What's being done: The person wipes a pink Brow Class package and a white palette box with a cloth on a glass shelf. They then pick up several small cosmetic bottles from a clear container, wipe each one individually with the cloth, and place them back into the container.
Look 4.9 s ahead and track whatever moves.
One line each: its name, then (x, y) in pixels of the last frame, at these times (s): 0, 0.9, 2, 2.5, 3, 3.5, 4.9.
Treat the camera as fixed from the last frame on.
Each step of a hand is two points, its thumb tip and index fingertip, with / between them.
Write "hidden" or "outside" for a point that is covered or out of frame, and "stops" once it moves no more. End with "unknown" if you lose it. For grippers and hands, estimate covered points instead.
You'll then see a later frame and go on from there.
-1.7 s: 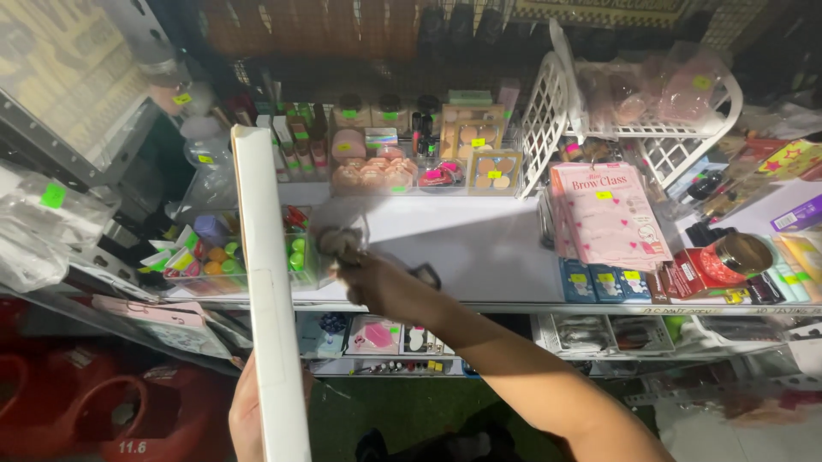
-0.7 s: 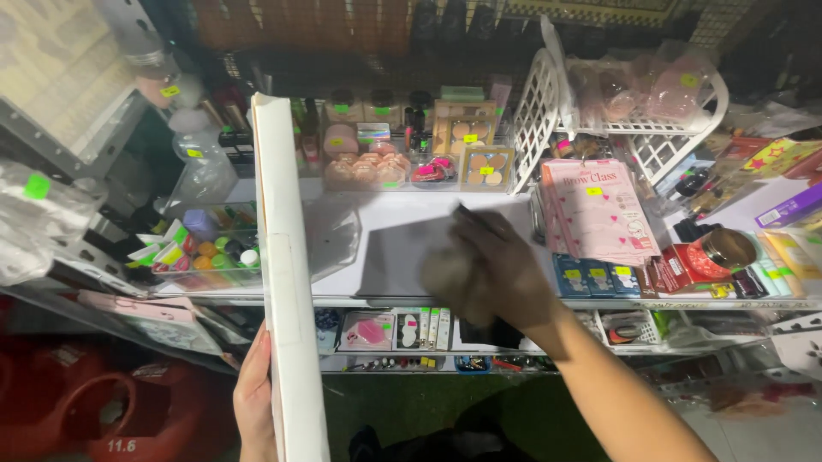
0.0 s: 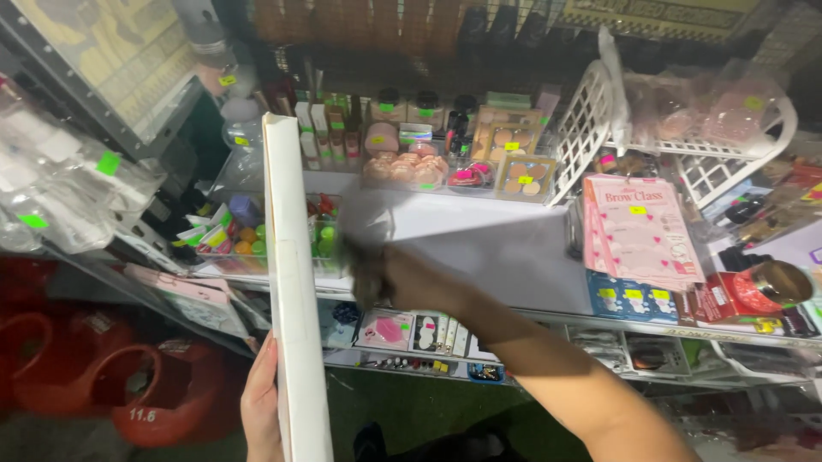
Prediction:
beige cleaning cloth: (363, 263) (436, 279) (550, 231) (532, 382) (531, 368) (530, 364) (557, 378)
white Jaclyn Hill palette box: (295, 293) (309, 280) (416, 272) (453, 281) (459, 268) (461, 262) (439, 260)
pink Brow Class packages: (638, 230) (638, 230) (638, 230) (638, 230) (638, 230) (638, 230) (533, 262)
left hand: (267, 348)/(287, 320) (278, 327)/(298, 302) (343, 303)/(362, 281) (368, 292)/(369, 274) (384, 270)/(371, 254) (388, 262)/(374, 254) (517, 290)/(500, 272)
right hand: (375, 291)/(358, 284) (430, 310)/(415, 301) (512, 261)/(521, 229) (542, 368)/(536, 351) (542, 338)/(544, 319) (537, 334)/(542, 312) (587, 348)/(591, 310)

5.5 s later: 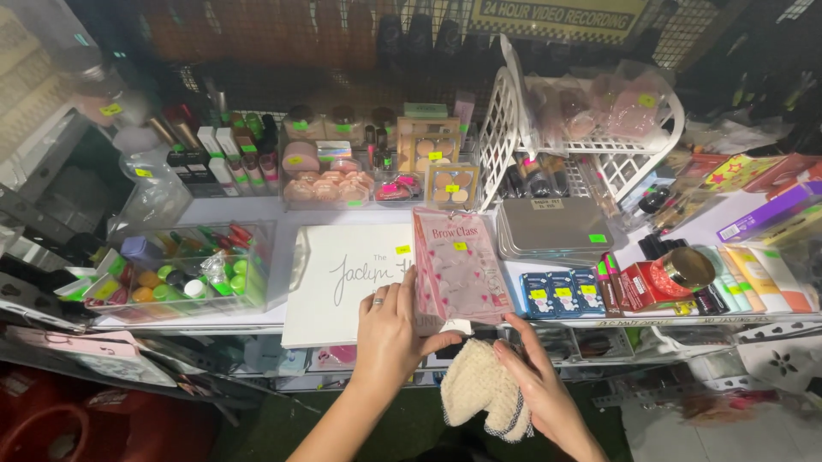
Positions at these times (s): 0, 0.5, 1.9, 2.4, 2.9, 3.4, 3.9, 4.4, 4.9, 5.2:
beige cleaning cloth: (483, 388) (482, 387) hidden hidden hidden (270, 374) (257, 379) (156, 336) (226, 297) (259, 278)
clear cosmetics container: (184, 271) (184, 271) (184, 271) (184, 271) (184, 271) (192, 282) (197, 285) (181, 283) stops
left hand: (461, 343)/(407, 271) (451, 342)/(400, 272) (455, 336)/(409, 271) (218, 297)/(174, 290) (92, 331)/(31, 335) (131, 314)/(103, 310) (156, 319)/(107, 313) (114, 304)/(124, 296) (124, 304)/(127, 301) (159, 309)/(116, 284)

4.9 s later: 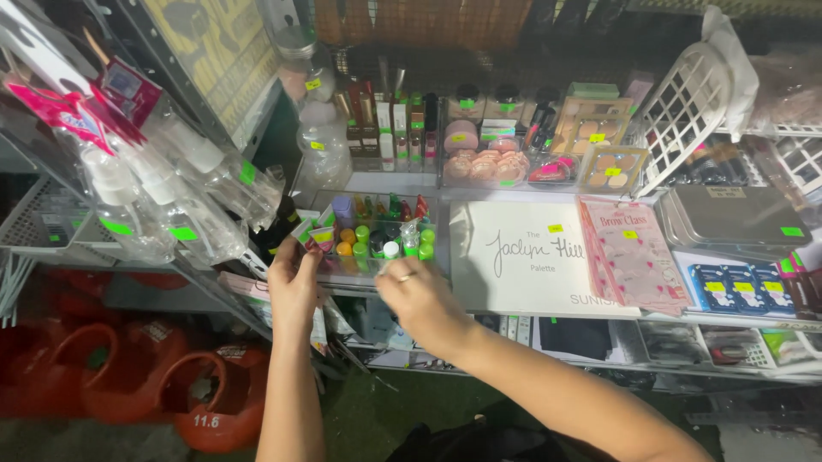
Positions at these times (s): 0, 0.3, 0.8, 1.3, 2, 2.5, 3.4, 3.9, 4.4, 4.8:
beige cleaning cloth: (423, 251) (445, 238) (433, 261) (498, 278) (641, 274) (629, 275) (514, 229) (544, 254) (539, 287) (537, 273)
clear cosmetics container: (370, 236) (369, 233) (375, 233) (386, 231) stops
pair of silver cosmetic tubes: (410, 234) (410, 234) (410, 234) (410, 234) (410, 234) hidden hidden (557, 229) (561, 229) (560, 258)
left hand: (317, 249)/(317, 247) (357, 256)/(319, 230) (365, 260)/(325, 248) (387, 275)/(336, 259) (573, 259)/(549, 256) (444, 236)/(434, 202) (540, 251)/(557, 235) (546, 234)/(544, 217) (556, 234)/(571, 231) (575, 264)/(574, 251)
right hand: (395, 296)/(380, 284) (465, 199)/(469, 175) (456, 226)/(458, 198) (529, 251)/(505, 219) (673, 240)/(625, 226) (637, 234)/(623, 246) (510, 280)/(493, 251) (507, 280)/(512, 244) (531, 300)/(531, 302) (548, 271)/(533, 281)

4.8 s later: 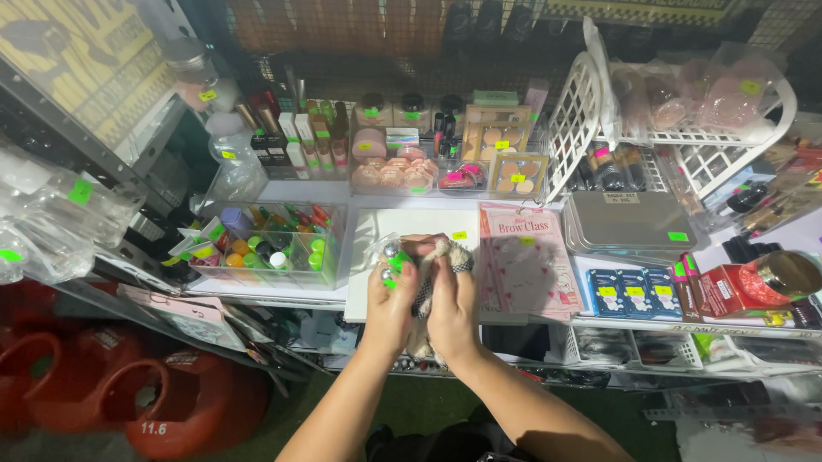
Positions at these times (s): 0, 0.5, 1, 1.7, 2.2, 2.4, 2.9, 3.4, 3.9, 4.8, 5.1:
beige cleaning cloth: (433, 276) (431, 259) (416, 250) (579, 302) (571, 280) (564, 283) (488, 330) (442, 294) (436, 297) (491, 284) (511, 277)
pair of silver cosmetic tubes: (392, 263) (377, 256) (362, 249) (409, 242) (439, 238) stops
bunch of lime green tubes: (317, 254) (317, 254) (317, 254) (317, 254) (317, 254) (323, 246) (325, 253) (297, 231) (451, 243) (486, 261) (484, 268)
left hand: (418, 268)/(430, 254) (427, 296)/(427, 280) (389, 248)/(398, 222) (474, 251)/(439, 224) (313, 250)/(312, 233) (314, 248)/(324, 234) (320, 241)/(318, 234) (304, 232)/(301, 218) (443, 268)/(434, 234) (472, 274)/(475, 205) (471, 284)/(484, 211)
right hand: (441, 274)/(432, 283) (402, 295)/(396, 268) (389, 286)/(393, 250) (641, 311)/(632, 260) (637, 278)/(604, 232) (634, 280)/(602, 236) (536, 410)/(490, 329) (433, 299)/(441, 264) (441, 261)/(416, 244) (493, 261)/(481, 248) (486, 269)/(480, 257)

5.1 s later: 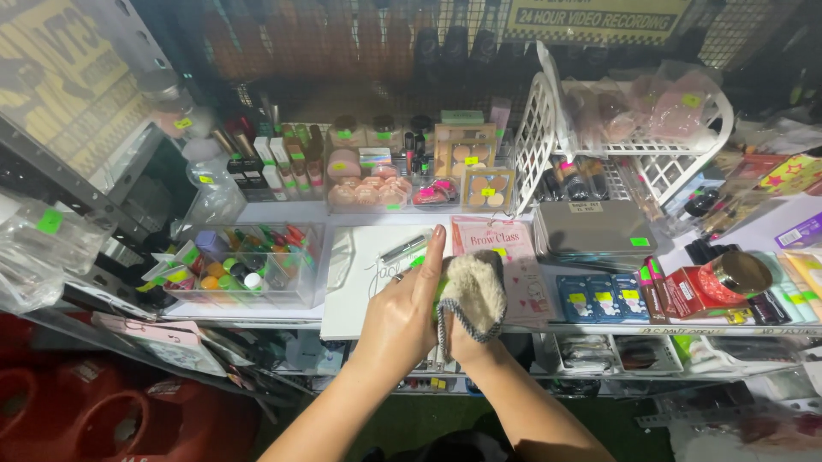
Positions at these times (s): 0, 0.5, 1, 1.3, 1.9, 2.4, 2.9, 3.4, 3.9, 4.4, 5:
beige cleaning cloth: (471, 293) (476, 298) (456, 304) (410, 361) (522, 346) (499, 324) (451, 333) (437, 339) (393, 334) (361, 305) (432, 284)
bunch of lime green tubes: (442, 285) (434, 294) (393, 290) (353, 268) (412, 248) (392, 244) stops
bunch of black-capped bottles: (237, 270) (237, 270) (237, 270) (237, 270) (237, 270) (237, 270) (241, 268) (245, 265) (220, 251) (247, 261) (397, 290)
left hand: (432, 301)/(435, 231) (442, 312)/(430, 225) (422, 286)/(421, 260) (369, 258)/(385, 253) (436, 244)/(391, 229) (261, 273)/(239, 250) (265, 265)/(238, 259) (262, 267)/(242, 258) (243, 254)/(227, 235) (272, 265)/(262, 231) (443, 312)/(420, 263)
right hand: (446, 286)/(442, 274) (467, 284)/(450, 271) (409, 322)/(416, 284) (417, 335)/(406, 323) (502, 342)/(521, 317) (493, 329)/(497, 295) (446, 331)/(447, 289) (447, 327)/(437, 292) (432, 288)/(415, 266) (392, 272)/(368, 256) (422, 275)/(401, 272)

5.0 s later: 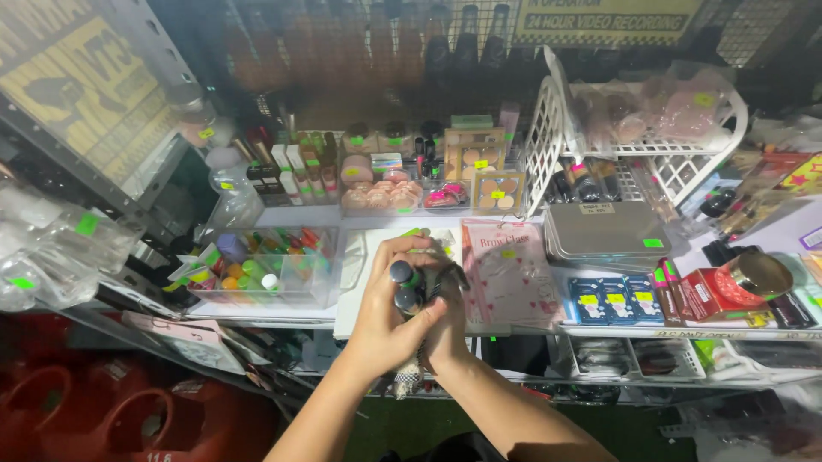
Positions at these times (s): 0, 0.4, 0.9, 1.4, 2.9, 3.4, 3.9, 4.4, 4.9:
beige cleaning cloth: (443, 285) (453, 311) (439, 289) (435, 303) (482, 313) (462, 311) (399, 320) (383, 334) (396, 333)
bunch of black-capped bottles: (406, 286) (381, 274) (383, 286) (385, 298) hidden (277, 277) (277, 277) (277, 277) hidden
white-capped lip tint bottle: (270, 281) (270, 281) (270, 281) (270, 281) hidden hidden (247, 270) (341, 306) (320, 286)
left hand: (451, 310)/(429, 262) (396, 270)/(378, 254) (418, 309)/(410, 283) (413, 297)/(410, 289) (305, 256)/(297, 253) (277, 261)/(260, 253) (257, 271)/(250, 251) (340, 305)/(336, 293) (297, 281)/(299, 266)
right hand: (433, 276)/(413, 273) (436, 303)/(427, 286) (417, 300)/(426, 279) (412, 297)/(400, 270) (481, 302)/(480, 284) (481, 295)/(467, 274) (410, 287)/(391, 272) (363, 320)/(352, 302) (384, 315)/(377, 299)

